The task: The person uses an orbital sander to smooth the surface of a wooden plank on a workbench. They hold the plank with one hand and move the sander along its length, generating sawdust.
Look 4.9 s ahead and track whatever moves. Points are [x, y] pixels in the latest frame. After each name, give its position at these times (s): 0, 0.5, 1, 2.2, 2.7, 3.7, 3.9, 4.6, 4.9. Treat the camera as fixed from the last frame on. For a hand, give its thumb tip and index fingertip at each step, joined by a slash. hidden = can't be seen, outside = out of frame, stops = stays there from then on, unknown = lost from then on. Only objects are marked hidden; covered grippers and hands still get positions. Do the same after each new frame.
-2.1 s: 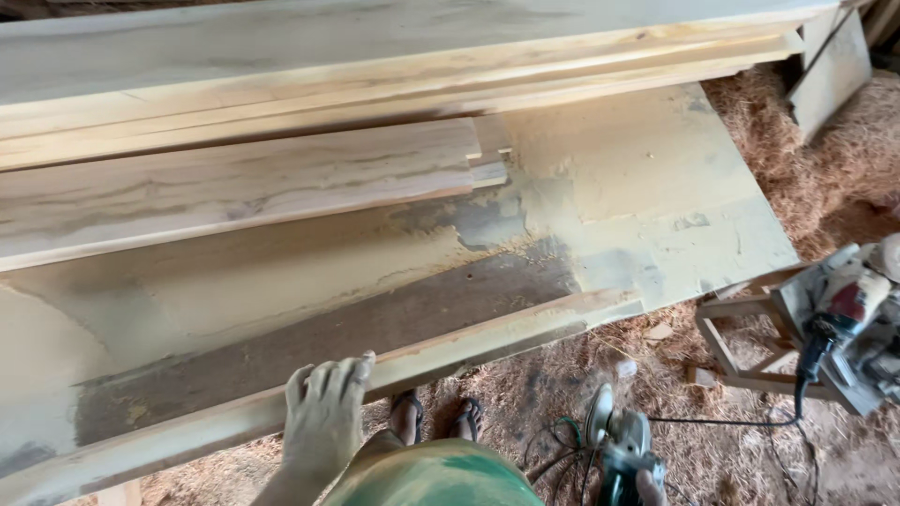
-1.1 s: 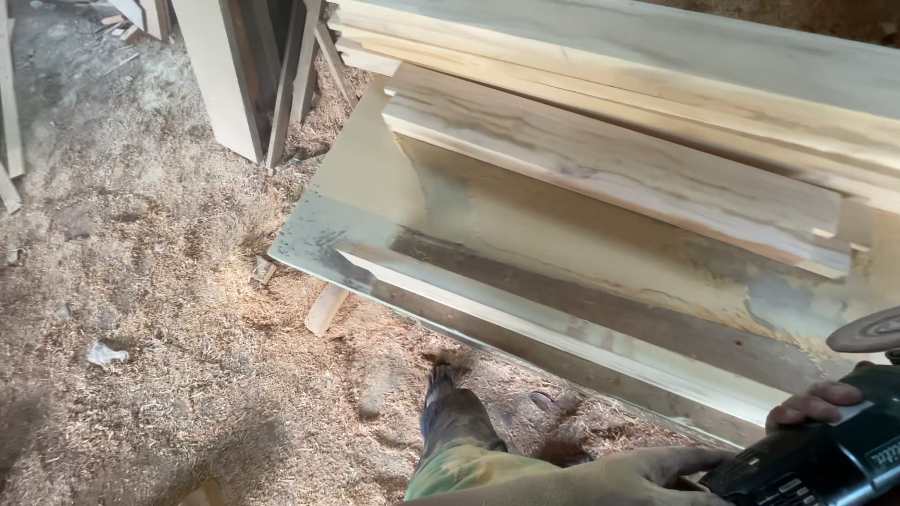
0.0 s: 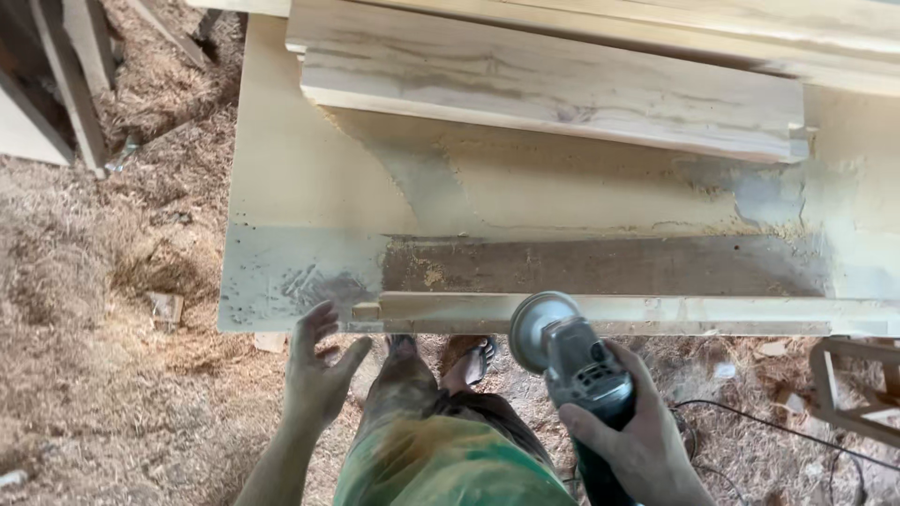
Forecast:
dark green angle grinder with sanding disc: [591, 401] [592, 407] [601, 426] [568, 399] [504, 377] [589, 402] [613, 407] [738, 426] [783, 415]
reddish wooden plank with tenon ends: [647, 315] [666, 299] [671, 322] [668, 312] [663, 307] [694, 301] [690, 311] [680, 333] [669, 325]
left hand: [367, 343]/[328, 305] [424, 325]/[430, 290] [428, 336]/[441, 304] [447, 332]/[456, 305] [454, 335]/[459, 305] [452, 335]/[462, 304] [445, 339]/[454, 308] [430, 351]/[431, 315] [412, 351]/[412, 316]
right hand: [568, 410]/[610, 347] [564, 396]/[617, 346] [586, 441]/[619, 388] [539, 374]/[592, 345] [465, 380]/[522, 325] [551, 389]/[604, 346] [580, 391]/[629, 353] [718, 395]/[746, 372] [769, 383]/[780, 366]

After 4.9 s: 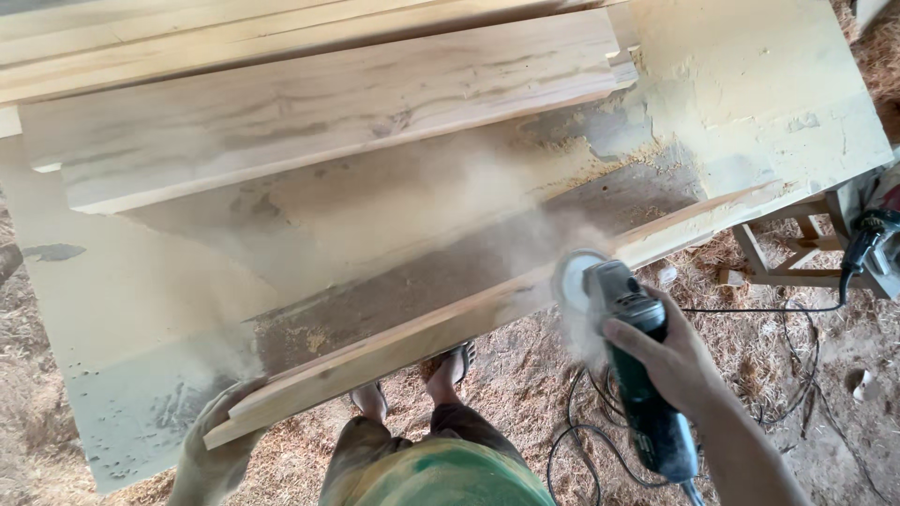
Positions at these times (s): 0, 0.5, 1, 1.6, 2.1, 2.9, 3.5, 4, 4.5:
dark green angle grinder with sanding disc: [633, 351] [599, 350] [449, 416] [666, 333] [751, 283] [736, 264] [767, 259] [743, 259] [684, 284]
reddish wooden plank with tenon ends: [503, 304] [508, 298] [530, 299] [575, 277] [559, 266] hidden hidden [536, 283] [569, 260]
left hand: [274, 419]/[262, 383] [269, 411]/[262, 377] [269, 421]/[276, 382] [502, 312]/[476, 306] [495, 307]/[469, 285] unknown
right hand: [607, 329]/[627, 298] [571, 315]/[590, 295] [416, 445]/[451, 353] [637, 331]/[654, 279] [727, 268]/[746, 235] [716, 256]/[723, 237] [757, 233]/[756, 223] [723, 239]/[720, 227] [663, 280]/[664, 242]

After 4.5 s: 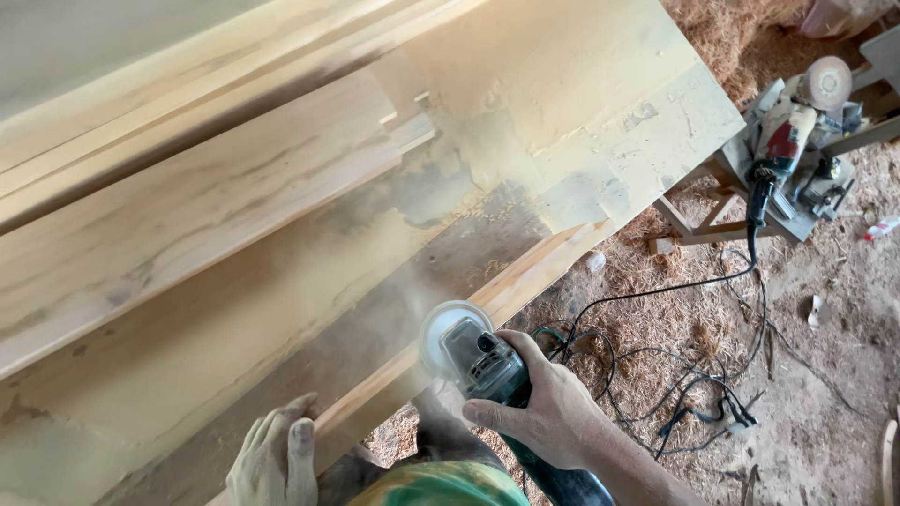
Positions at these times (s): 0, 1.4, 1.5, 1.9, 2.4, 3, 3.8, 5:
dark green angle grinder with sanding disc: [506, 394] outside outside [241, 488] [605, 305] [694, 326] outside [406, 490]
reddish wooden plank with tenon ends: [377, 401] outside outside outside [265, 480] [289, 464] [211, 491] [270, 494]
left hand: [300, 415]/[306, 396] outside outside outside outside outside/[156, 474] outside outside/[191, 483]
right hand: [467, 412]/[494, 332] outside outside outside/[234, 446] [526, 301]/[540, 273] [652, 283]/[651, 271] outside outside/[415, 428]

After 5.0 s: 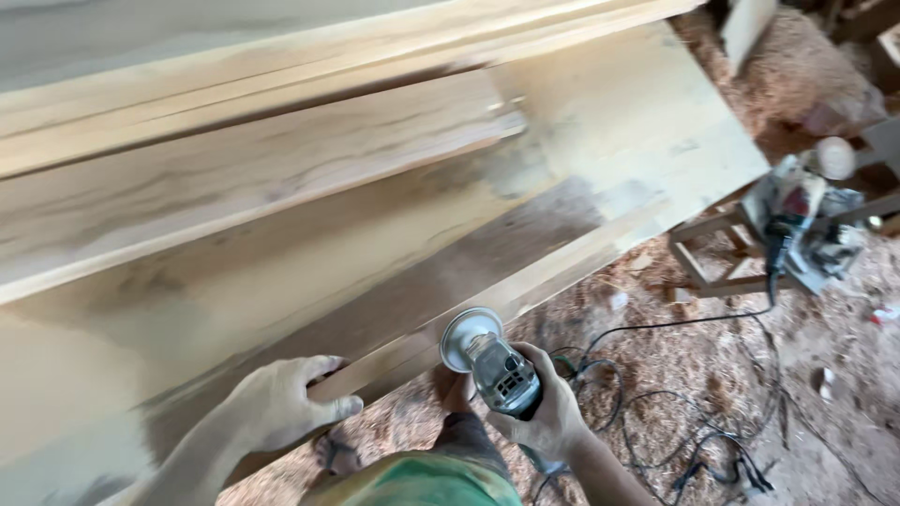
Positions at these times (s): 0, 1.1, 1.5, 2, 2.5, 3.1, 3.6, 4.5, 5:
dark green angle grinder with sanding disc: [506, 387] [682, 351] [699, 370] [708, 252] [666, 223] [659, 223] [659, 224] [657, 226] [652, 225]
reddish wooden plank with tenon ends: [422, 349] [487, 285] [479, 277] [465, 282] [498, 266] [500, 262] [501, 262] [497, 262] [492, 266]
left hand: [357, 403]/[333, 360] [468, 314]/[431, 276] [474, 304]/[439, 279] [513, 270]/[480, 257] [585, 239]/[556, 218] [589, 241]/[556, 218] [587, 241]/[553, 216] [583, 235]/[553, 209] [581, 236]/[549, 210]
right hand: [491, 415]/[514, 342] [693, 324]/[686, 325] [717, 346]/[701, 349] [709, 255]/[715, 227] [654, 234]/[660, 198] [647, 233]/[653, 197] [648, 233]/[653, 200] [648, 235]/[653, 203] [641, 234]/[645, 199]

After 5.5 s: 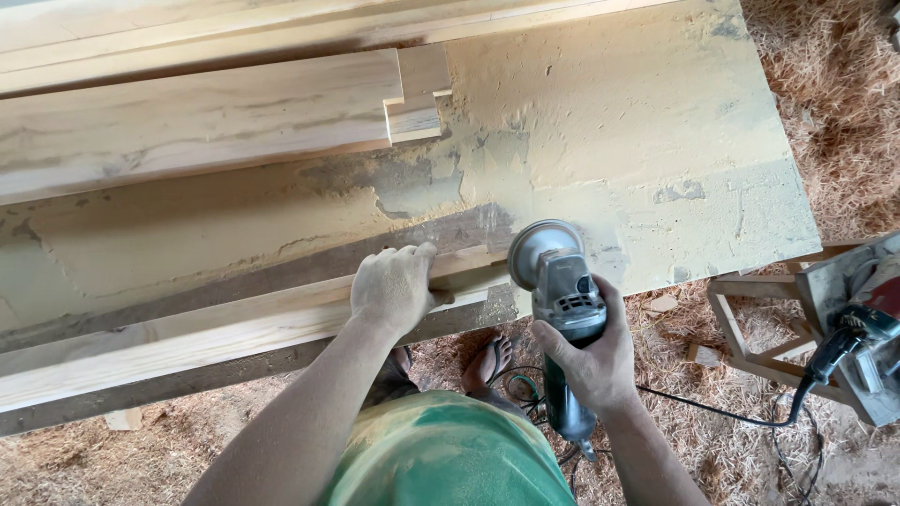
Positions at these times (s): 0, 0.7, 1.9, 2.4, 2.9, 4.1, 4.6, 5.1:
dark green angle grinder with sanding disc: [565, 323] [571, 337] [600, 362] [619, 373] [570, 373] [592, 383] [578, 373] [601, 384]
reddish wooden plank with tenon ends: [232, 330] [233, 335] [245, 346] [247, 342] [244, 355] [247, 353] stops
left hand: [452, 303]/[425, 263] [452, 306]/[429, 273] [432, 318]/[437, 284] [407, 336]/[417, 278] [412, 351]/[431, 292] [416, 349]/[430, 290] [416, 349]/[432, 294] [417, 359]/[436, 298]
right hand: [538, 329]/[582, 279] [539, 341]/[589, 291] [568, 351]/[620, 310] [592, 364]/[644, 322] [525, 373]/[587, 316] [557, 371]/[610, 329] [539, 371]/[591, 317] [567, 368]/[614, 324]

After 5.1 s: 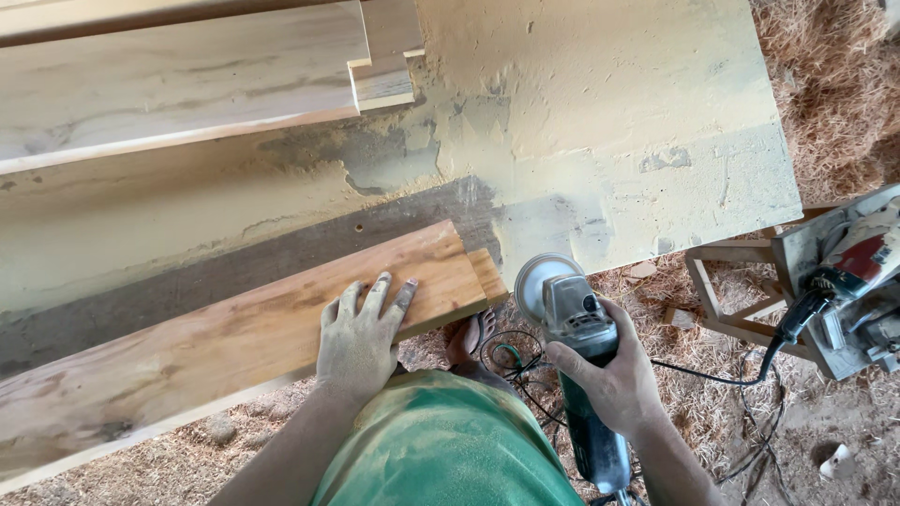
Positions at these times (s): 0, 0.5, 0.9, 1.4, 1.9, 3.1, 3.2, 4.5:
dark green angle grinder with sanding disc: [582, 363] [559, 367] [573, 372] [558, 367] [612, 371] [588, 383] [585, 388] [469, 312]
reddish wooden plank with tenon ends: [211, 351] [217, 357] [221, 358] [219, 358] [209, 362] [102, 308] [104, 301] [93, 313]
left hand: [393, 344]/[411, 279] [398, 344]/[419, 290] [397, 345]/[417, 290] [398, 339]/[421, 292] [396, 341]/[418, 288] [328, 352]/[354, 237] [324, 351]/[356, 238] [347, 288]/[312, 221]
right hand: [548, 349]/[595, 300] [517, 357]/[571, 301] [531, 358]/[584, 311] [516, 347]/[568, 306] [581, 344]/[633, 314] [583, 360]/[619, 339] [578, 366]/[618, 347] [437, 323]/[494, 268]

